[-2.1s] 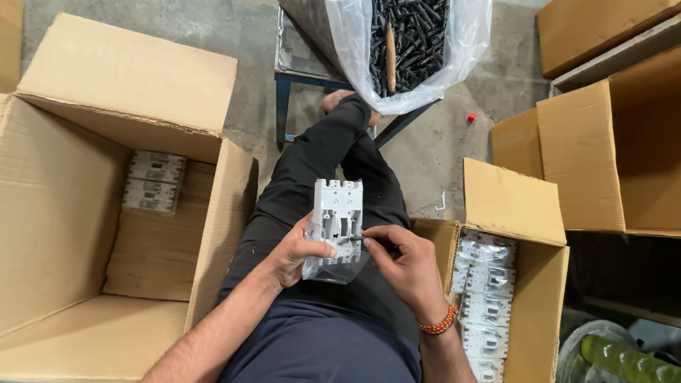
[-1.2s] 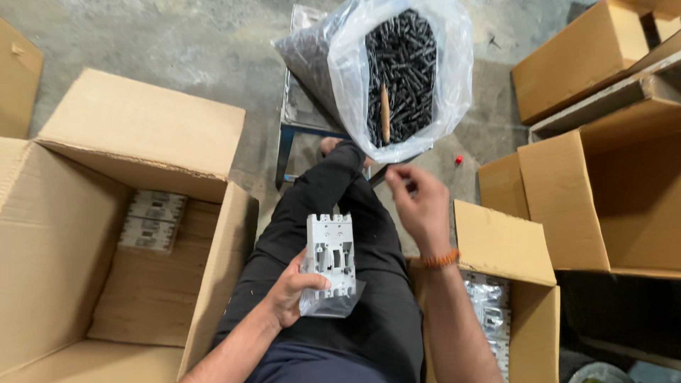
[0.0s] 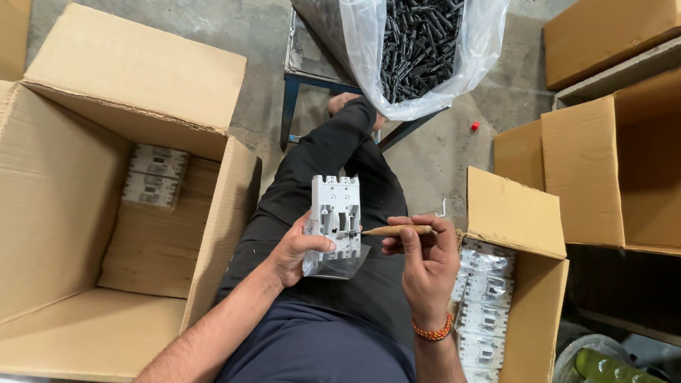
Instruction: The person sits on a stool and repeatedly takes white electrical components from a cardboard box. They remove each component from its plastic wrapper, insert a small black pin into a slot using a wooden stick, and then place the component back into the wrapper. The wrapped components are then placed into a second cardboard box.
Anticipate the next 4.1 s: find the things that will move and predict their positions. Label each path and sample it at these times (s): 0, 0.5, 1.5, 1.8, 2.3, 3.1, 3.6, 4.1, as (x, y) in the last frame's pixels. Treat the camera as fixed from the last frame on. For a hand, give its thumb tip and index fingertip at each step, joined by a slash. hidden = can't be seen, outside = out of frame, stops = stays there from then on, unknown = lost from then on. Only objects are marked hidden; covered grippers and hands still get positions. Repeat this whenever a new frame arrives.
white electrical component: (336, 217) (337, 217) (336, 218) (335, 217) (337, 217) (361, 258) (411, 249) (371, 278)
clear plastic wrapper: (335, 264) (335, 264) (335, 262) (334, 262) (334, 264) (336, 298) (319, 228) (321, 256)
pointed wooden stick: (397, 231) (392, 238) (386, 238) (393, 239) (427, 158) (410, 51) stops
left hand: (331, 248)/(346, 208) (330, 247)/(343, 210) (328, 248)/(342, 210) (331, 248)/(343, 210) (326, 246)/(346, 209) (344, 295)/(367, 265) (278, 210)/(298, 177) (300, 208)/(313, 206)
right hand: (409, 230)/(414, 220) (393, 243)/(404, 226) (384, 238)/(390, 225) (390, 236)/(401, 230) (435, 168)/(444, 172) (368, 271)/(366, 228) (422, 265)/(432, 238) (377, 298)/(374, 243)

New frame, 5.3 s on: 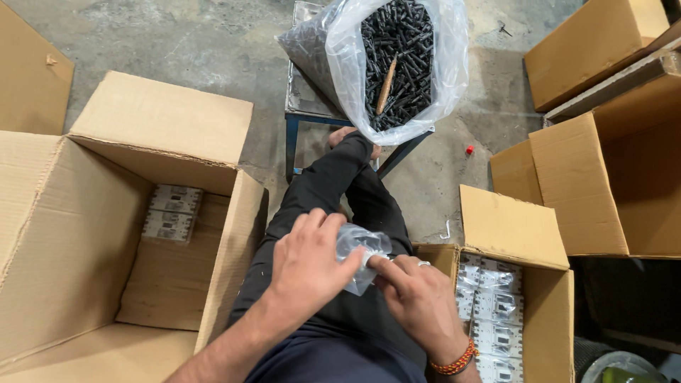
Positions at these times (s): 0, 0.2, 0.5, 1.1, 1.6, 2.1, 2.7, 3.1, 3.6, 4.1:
white electrical component: (381, 266) (374, 272) (380, 274) (366, 261) (366, 258) (342, 255) (354, 254) (368, 252) (382, 273) (397, 275)
clear plastic wrapper: (360, 253) (346, 249) (321, 221) (304, 220) (275, 226) (272, 220) (284, 213) (323, 218) (364, 250) (382, 254)
left hand: (363, 246)/(342, 220) (330, 226)/(326, 223) (320, 222)/(320, 211) (316, 227)/(311, 221) (303, 239)/(306, 225) (301, 229)/(297, 225) (320, 234)/(321, 224) (347, 255)/(353, 238) (372, 262)/(375, 251) (388, 266)/(390, 265)
right hand: (382, 281)/(372, 263) (373, 283)/(371, 261) (386, 284)/(399, 240) (382, 295)/(399, 269) (381, 277)/(391, 250) (352, 282)/(362, 255) (367, 273)/(375, 245) (384, 273)/(399, 238) (388, 283)/(405, 249) (391, 286)/(393, 257)

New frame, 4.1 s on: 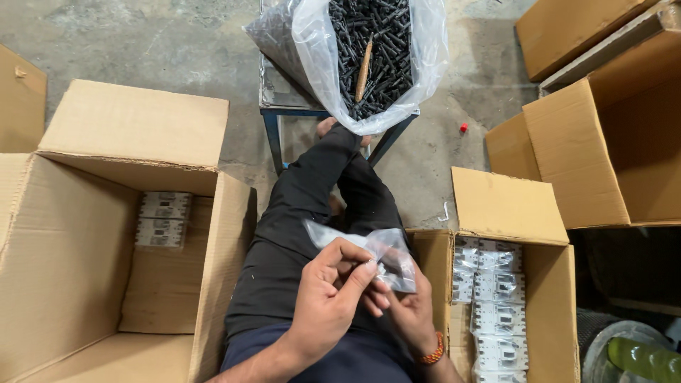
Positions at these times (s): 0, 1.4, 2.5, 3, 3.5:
white electrical component: (383, 271) (493, 281) (453, 295) (462, 285) (473, 274)
clear plastic wrapper: (367, 251) (487, 277) (453, 295) (462, 285) (473, 274)
left hand: (371, 264)/(373, 263) (362, 277)/(353, 258) (319, 309)/(319, 293) (315, 301)/(307, 287) (328, 302)/(318, 287)
right hand: (380, 282)/(381, 252) (522, 291)/(520, 278) (459, 278)/(471, 275) (438, 246)/(448, 237) (397, 256)/(408, 232)

